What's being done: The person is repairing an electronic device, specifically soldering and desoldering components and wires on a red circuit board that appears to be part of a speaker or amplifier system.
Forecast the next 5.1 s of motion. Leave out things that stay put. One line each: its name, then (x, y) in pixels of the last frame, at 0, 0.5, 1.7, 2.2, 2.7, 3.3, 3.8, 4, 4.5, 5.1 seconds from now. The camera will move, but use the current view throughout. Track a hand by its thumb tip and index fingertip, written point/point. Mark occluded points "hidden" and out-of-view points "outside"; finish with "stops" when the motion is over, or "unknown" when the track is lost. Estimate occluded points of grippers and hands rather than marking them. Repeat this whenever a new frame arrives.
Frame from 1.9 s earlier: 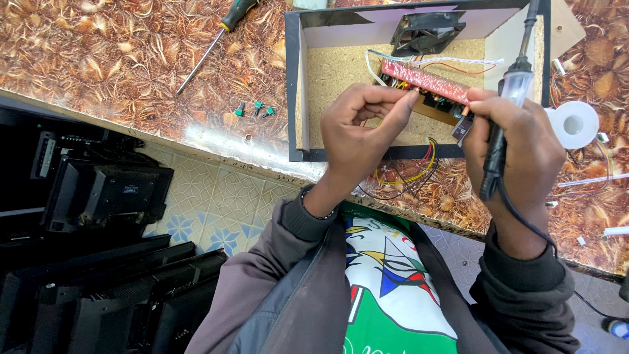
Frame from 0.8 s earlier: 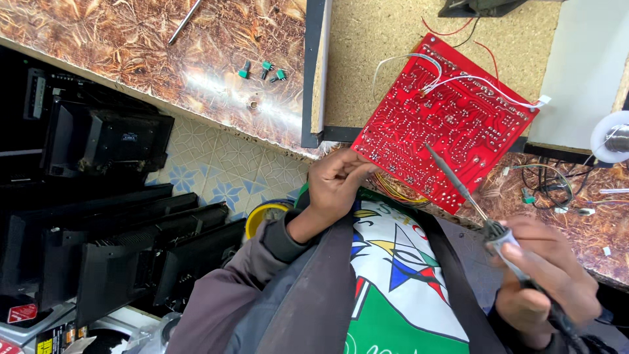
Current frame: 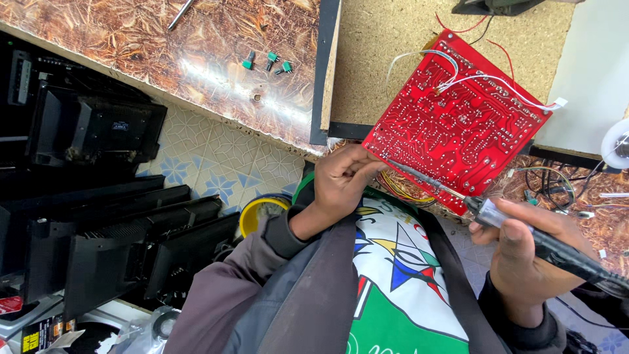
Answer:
red circuit board: (456, 122) (457, 121) (456, 120) (457, 119) (476, 120) (570, 79) (573, 68) (571, 66) (574, 72) (584, 73)
soldering iron: (496, 216) (497, 213) (491, 221) (480, 214) (500, 209) outside outside outside outside outside
red, yellow and black wire bundle: (403, 190) (403, 191) (403, 190) (403, 189) (415, 192) (431, 137) (426, 121) (431, 125) (474, 154) (471, 176)
left hand: (383, 165)/(381, 164) (385, 165)/(379, 164) (382, 163)/(380, 158) (381, 161)/(381, 157) (392, 164)/(386, 150) (400, 148)/(397, 121) (420, 80)/(411, 66) (416, 91)/(415, 89) (421, 199)/(433, 180) (562, 83)/(557, 64)
right hand: (512, 218)/(506, 201) (514, 217)/(505, 199) (500, 231)/(499, 214) (441, 220)/(436, 217) (467, 215)/(461, 205) outside outside outside outside outside

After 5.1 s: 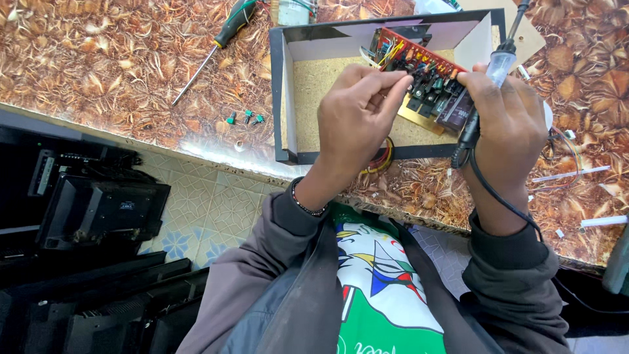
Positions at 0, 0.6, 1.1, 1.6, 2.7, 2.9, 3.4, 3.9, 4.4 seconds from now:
red circuit board: (423, 79) (423, 79) (424, 79) (425, 79) (452, 66) (452, 66) (452, 66) (452, 66) (439, 68)
soldering iron: (498, 71) (498, 69) (498, 69) (498, 68) (556, 115) (538, 120) (562, 128) (546, 129) (539, 58)
red, yellow and black wire bundle: (381, 155) (378, 157) (378, 157) (378, 157) (390, 111) (394, 112) (393, 112) (393, 113) (401, 134)
left hand: (406, 84)/(404, 76) (396, 69)/(392, 81) (397, 66)/(395, 75) (396, 65)/(394, 73) (432, 151)/(432, 148) (442, 152)/(439, 150) (439, 161)/(439, 157) (447, 162)/(444, 163) (416, 90)/(412, 88)
right hand: (459, 84)/(463, 73) (463, 83)/(462, 71) (463, 81)/(462, 71) (465, 80)/(463, 71) (488, 152)/(524, 141) (475, 158)/(514, 150) (485, 162)/(527, 158) (469, 157)/(512, 156) (482, 86)/(498, 70)

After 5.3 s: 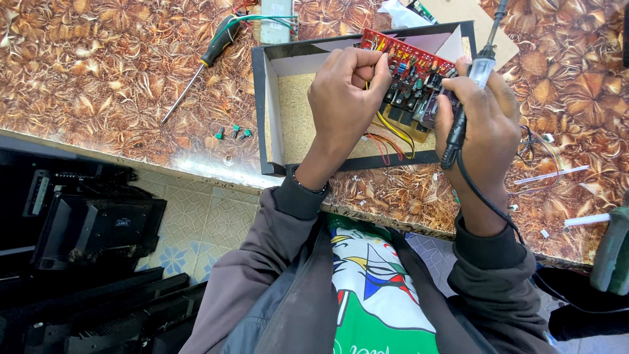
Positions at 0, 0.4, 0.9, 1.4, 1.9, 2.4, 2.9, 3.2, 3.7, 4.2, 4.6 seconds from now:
red circuit board: (411, 79) (411, 78) (411, 78) (412, 80) (395, 108) (372, 139) (375, 145) (378, 153) (364, 155) (369, 157) (374, 157)
soldering iron: (480, 75) (480, 74) (479, 75) (479, 76) (467, 131) (416, 201) (398, 210) (493, 227) (582, 125) (582, 90) (540, 142)
white spool of solder wire: (486, 102) (486, 102) (486, 102) (486, 102) (486, 102) (486, 102) (486, 102) (486, 102) (486, 102) (520, 98) (497, 141)
red, yellow and black wire bundle: (393, 140) (393, 139) (395, 139) (396, 139) (372, 160) (352, 195) (351, 203) hidden hidden hidden hidden
left hand: (381, 60)/(380, 69) (380, 58)/(379, 67) (381, 57)/(379, 64) (384, 58)/(381, 64) (364, 104)/(361, 99) (335, 174)/(327, 168) (329, 187)/(329, 183) (330, 188)/(330, 183) (326, 185)/(325, 188) (329, 188)/(324, 190) (330, 185)/(328, 186)
right hand: (444, 94)/(448, 82) (444, 94)/(447, 84) (444, 95)/(446, 84) (443, 95)/(447, 84) (417, 142)/(437, 143) (387, 203)/(384, 217) (381, 215)/(377, 214) (502, 253)/(508, 224) (541, 127)/(545, 124) (529, 109)/(543, 99) (505, 148)/(507, 148)

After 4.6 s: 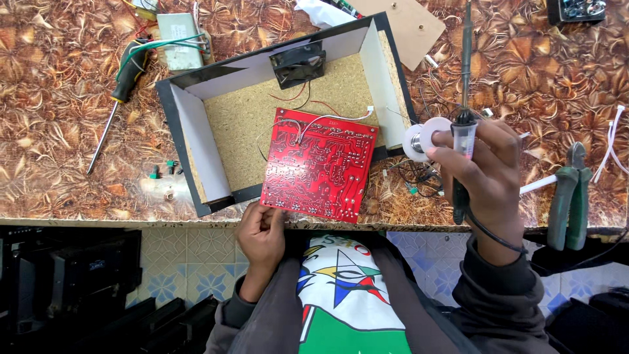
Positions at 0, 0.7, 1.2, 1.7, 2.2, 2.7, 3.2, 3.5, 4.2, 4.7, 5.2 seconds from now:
soldering iron: (463, 140) (456, 130) (470, 97) (442, 100) (490, 258) (457, 255) (456, 256) (456, 253) (457, 254) (458, 255) (375, 251)
white spool of solder wire: (428, 140) (419, 129) (420, 130) (411, 130) (421, 132) stops
right hand: (434, 148)/(433, 152) (437, 135)/(428, 149) (399, 141)/(435, 110) (416, 132)/(417, 120) (510, 298)/(494, 262) (475, 275)/(467, 256) (477, 276)/(468, 257) (475, 274)/(466, 255) (475, 275)/(467, 258) (477, 281)/(469, 258) (388, 263)/(381, 246)

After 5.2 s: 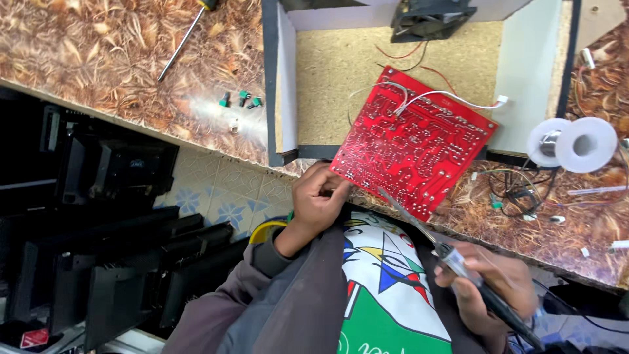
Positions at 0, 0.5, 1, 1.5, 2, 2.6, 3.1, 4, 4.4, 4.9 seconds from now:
red circuit board: (413, 144) (415, 138) (415, 139) (415, 140) (414, 141) (421, 137) (437, 130) (433, 141) stops
soldering iron: (455, 262) (430, 232) (430, 233) (436, 235) (435, 226) (435, 208) (463, 204) (514, 249) (495, 257) (479, 252)
left hand: (348, 179)/(345, 181) (348, 180)/(346, 172) (350, 180)/(347, 171) (348, 180)/(346, 172) (350, 180)/(346, 176) (351, 178)/(346, 169) (379, 196)/(375, 162) (378, 192)/(369, 171) (378, 190)/(365, 177) (378, 187)/(364, 182)
right hand: (466, 280)/(466, 261) (441, 240)/(446, 229) (439, 240)/(448, 229) (445, 248)/(451, 234) (413, 231)/(405, 231) (414, 206)/(404, 211) (438, 202)/(437, 206) (515, 264)/(523, 244) (519, 275)/(501, 255) (503, 263)/(499, 251)

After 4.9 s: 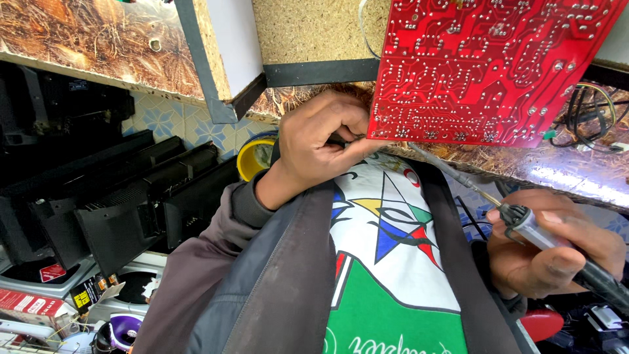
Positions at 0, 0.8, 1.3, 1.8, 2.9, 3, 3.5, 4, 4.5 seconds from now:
red circuit board: (480, 54) (485, 52) (478, 35) (472, 50) (490, 45) (488, 47) (481, 54) (485, 51) (485, 51)
soldering iron: (531, 230) (600, 270) hidden hidden hidden hidden hidden hidden hidden
red, yellow and black wire bundle: hidden hidden hidden hidden (472, 193) (466, 217) (400, 221) (366, 195) (372, 197)
left hand: (389, 139)/(366, 131) (392, 140)/(382, 99) (395, 137)/(378, 97) (383, 146)/(369, 109) (392, 144)/(383, 112) (390, 143)/(383, 107) (398, 154)/(378, 116) (373, 178)/(386, 168) (389, 142)/(393, 149)
right hand: (573, 258)/(557, 225) outside/(613, 255) unknown

